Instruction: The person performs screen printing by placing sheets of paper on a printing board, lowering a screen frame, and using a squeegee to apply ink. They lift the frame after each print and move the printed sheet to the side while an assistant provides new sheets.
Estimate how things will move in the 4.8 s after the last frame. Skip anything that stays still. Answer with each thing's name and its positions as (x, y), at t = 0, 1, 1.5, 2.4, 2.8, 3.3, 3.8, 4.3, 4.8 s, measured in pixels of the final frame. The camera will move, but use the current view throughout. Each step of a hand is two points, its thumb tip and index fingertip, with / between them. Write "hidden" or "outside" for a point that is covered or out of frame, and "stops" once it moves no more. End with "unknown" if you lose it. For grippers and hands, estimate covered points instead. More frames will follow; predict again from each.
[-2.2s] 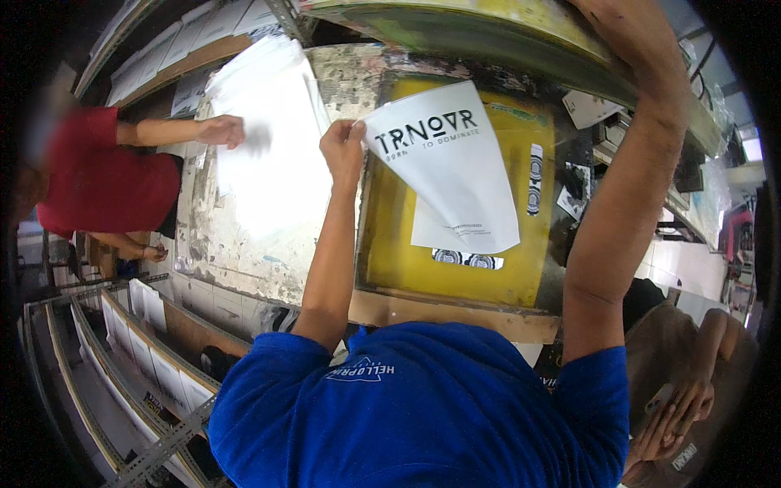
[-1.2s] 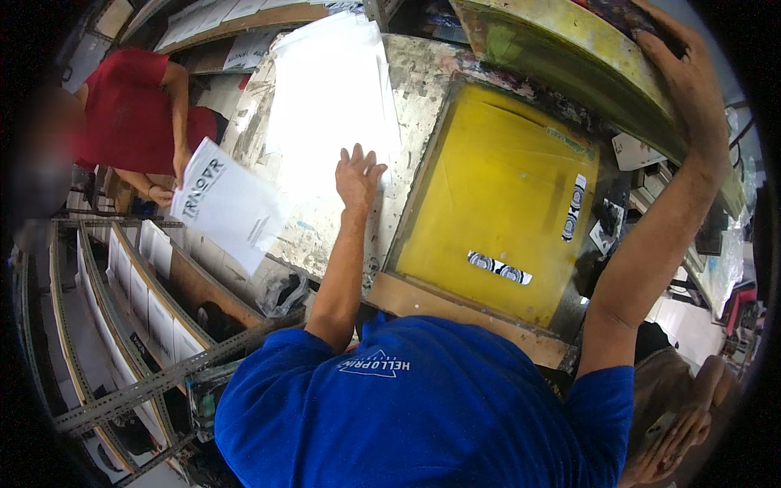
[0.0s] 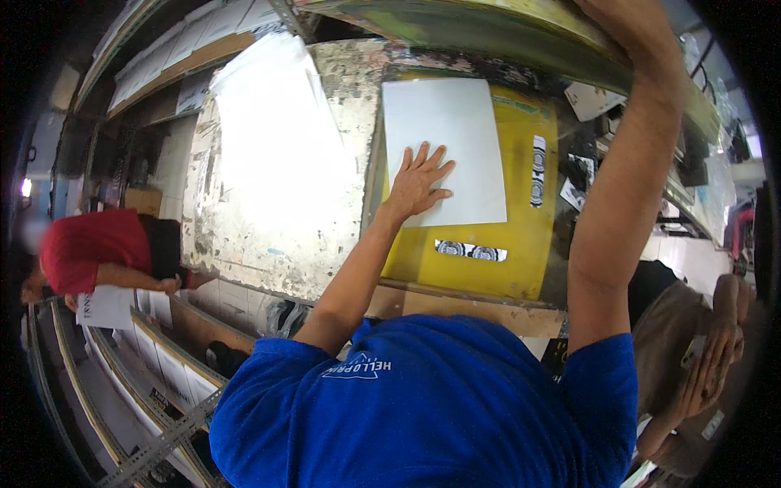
wooden screen printing frame: (500, 30) (546, 76) (505, 76) (487, 96) (475, 150) (473, 157) (469, 164) (474, 157) (477, 146)
red ink-stained squeegee: hidden hidden hidden hidden (472, 181) (482, 222) (493, 103) (493, 63) (491, 192)
white sheet: (445, 151) (480, 171) (480, 177) (479, 173) (459, 250) stops
left hand: (448, 195)/(450, 164) (477, 217)/(483, 183) (474, 198)/(452, 143) (446, 231)/(441, 183) (410, 238)/(357, 178) (404, 260)/(379, 225) (404, 264)/(379, 231) (405, 265)/(379, 231) (402, 248)/(366, 217)
right hand: outside outside (533, 21)/outside (534, 61)/(521, 5) (494, 200)/(485, 154) (473, 230)/(461, 191) (485, 108)/(473, 72) (486, 65)/(475, 42) (498, 199)/(482, 150)

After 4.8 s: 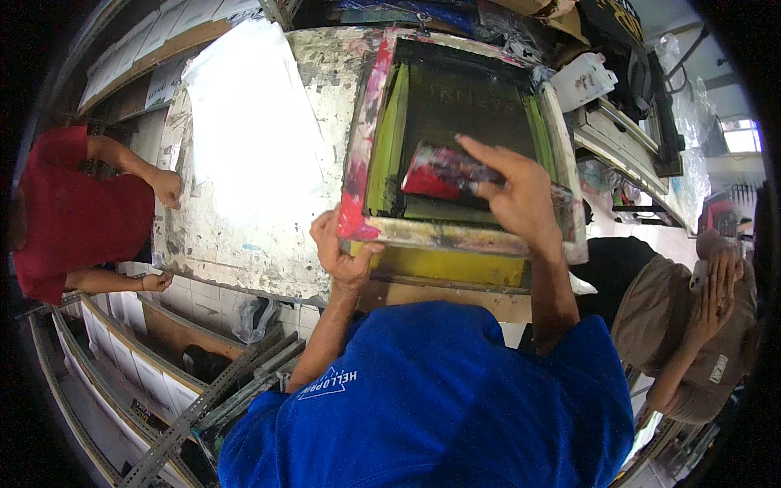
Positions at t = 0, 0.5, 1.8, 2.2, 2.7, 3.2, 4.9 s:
wooden screen printing frame: (461, 134) (504, 50) (494, 11) (484, 14) (484, 16) (506, 24) (459, 144)
red ink-stained squeegee: (476, 179) hidden outside outside outside hidden (467, 202)
white sheet: (451, 237) (451, 237) (309, 159) (203, 208) (203, 208) (203, 208) hidden
white sheet: (254, 128) (254, 128) (254, 128) (254, 128) (250, 128) (402, 133) hidden
left hand: (385, 240)/(347, 209) (379, 81)/(367, 69) (212, 175)/(213, 177) (259, 167)/(242, 159) (310, 155)/(305, 150) (423, 184)/(420, 152) (384, 247)/(351, 204)
right hand: (483, 186)/(467, 138) (549, 29)/outside outside outside outside outside (466, 206)/(460, 168)

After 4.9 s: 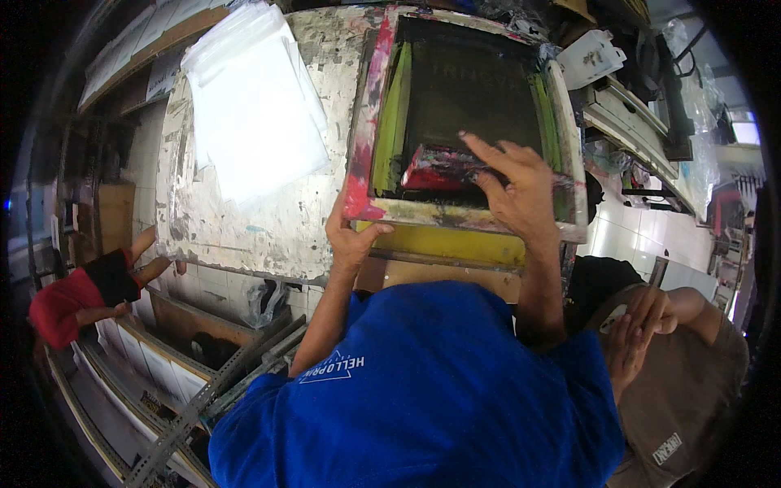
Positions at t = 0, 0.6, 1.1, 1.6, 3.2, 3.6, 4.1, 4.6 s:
wooden screen printing frame: (466, 116) (458, 119) (458, 122) (459, 123) hidden outside outside outside
red ink-stained squeegee: (476, 173) (468, 124) (465, 38) (479, 41) hidden hidden hidden hidden
white sheet: hidden hidden hidden hidden (462, 132) (401, 114) (234, 163) (179, 212)
left hand: (391, 224)/(355, 180) (386, 232)/(363, 198) (387, 235)/(363, 202) (390, 237)/(360, 203) (420, 52)/(416, 50) (291, 94)/(289, 91) (171, 216)/(169, 219) (315, 149)/(308, 146)
right hand: (475, 178)/(468, 138) (462, 137)/(449, 96) (461, 41)/(449, 14) (479, 45)/(476, 14) unknown

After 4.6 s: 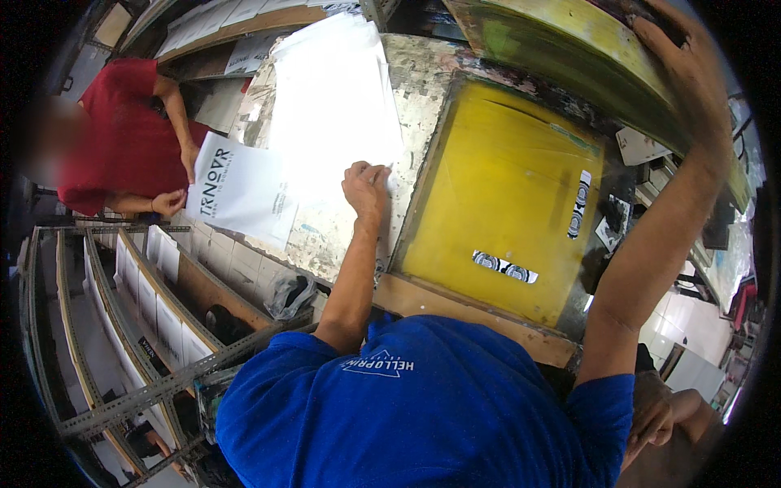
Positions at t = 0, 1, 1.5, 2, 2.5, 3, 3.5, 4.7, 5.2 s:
wooden screen printing frame: (580, 67) (602, 87) (598, 92) (561, 150) (523, 177) (522, 178) (521, 174) (582, 123) (586, 98)
red ink-stained squeegee: hidden hidden hidden (590, 134) (516, 250) (544, 152) (548, 90) (606, 98) hidden
white sheet: (336, 120) (522, 172) (527, 192) (541, 227) (541, 227) (541, 227) (541, 227) (541, 227) (528, 194)
left hand: (386, 169)/(379, 165) (516, 213)/(522, 183) (520, 237)/(529, 206) (489, 215)/(426, 129) (435, 261)/(420, 222) (433, 266)/(420, 229) (434, 268)/(418, 232) (430, 99)/(407, 78) (500, 119)/(493, 106)
right hand: (629, 23)/outside (631, 12)/outside (630, 16)/outside (595, 160)/(592, 102) (502, 256)/(500, 219) (536, 158)/(532, 121) (542, 94)/(535, 69) (621, 121)/(620, 60) unknown

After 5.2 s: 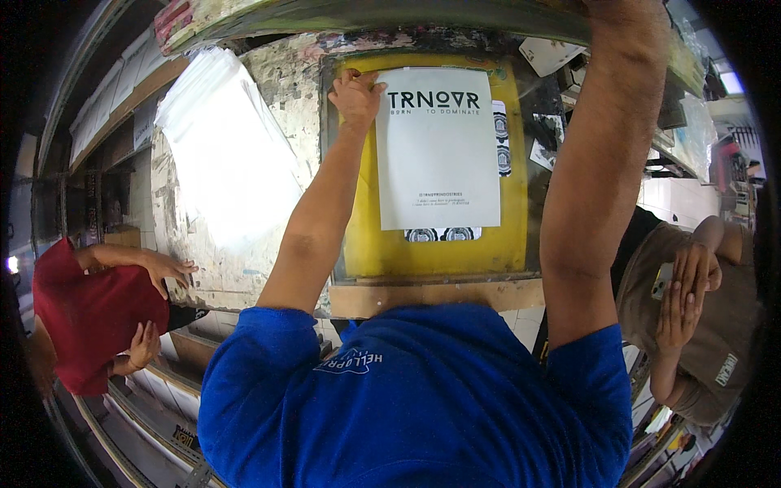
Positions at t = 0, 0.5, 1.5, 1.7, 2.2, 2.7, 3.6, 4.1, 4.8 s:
wooden screen printing frame: (420, 33) (415, 4) outside outside outside (421, 2) (449, 60) (422, 144) (423, 135)
red ink-stained squeegee: hidden hidden outside outside hidden hidden hidden (435, 208) (434, 111)
white sheet: (438, 149) (424, 143) (169, 310) (169, 310) (169, 310) (169, 310) hidden hidden hidden
white sheet: (229, 156) (229, 156) (229, 156) (223, 160) (319, 175) (421, 132) (436, 152) hidden hidden
left hand: (383, 85)/(371, 75) (335, 79)/(336, 83) (259, 195)/(242, 192) (293, 190)/(285, 189) (346, 197)/(328, 179) (446, 178)/(443, 144) (454, 188)/(453, 148) (369, 255)/(334, 227) (378, 260)/(344, 233)

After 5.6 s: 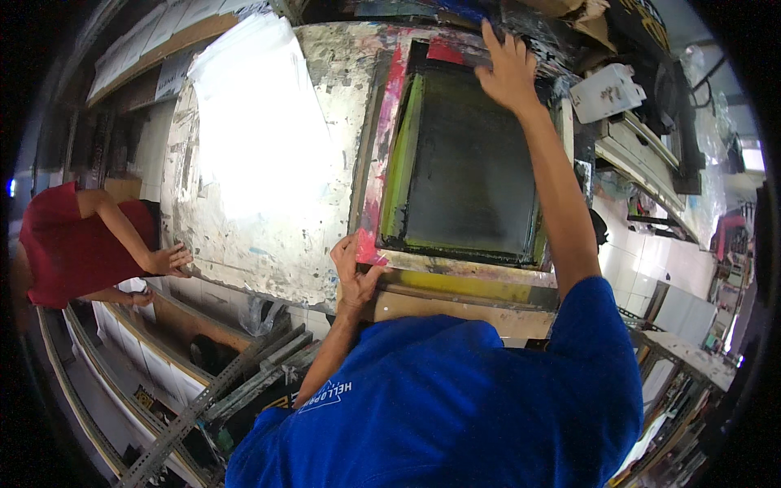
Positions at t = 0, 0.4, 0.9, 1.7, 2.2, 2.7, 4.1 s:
wooden screen printing frame: (470, 156) (506, 142) (537, 142) (533, 181) (479, 166) (472, 158) (470, 156)
white sheet: hidden (476, 249) (473, 192) (317, 209) stops
small black rag: hidden hidden hidden hidden (593, 176) (568, 183) (499, 211)
left hand: (393, 268)/(363, 233) (375, 209)/(302, 169) (417, 220)/(418, 214) (280, 213)/(261, 178) (370, 256)/(352, 231) (374, 255)/(348, 226) (390, 257)/(361, 225)
right hand: (475, 69)/(483, 24) (558, 244)/(554, 186) (597, 208)/(603, 149) (532, 257)/(537, 212) (591, 186)/(597, 165) (563, 194)/(564, 175) (500, 217)/(502, 206)

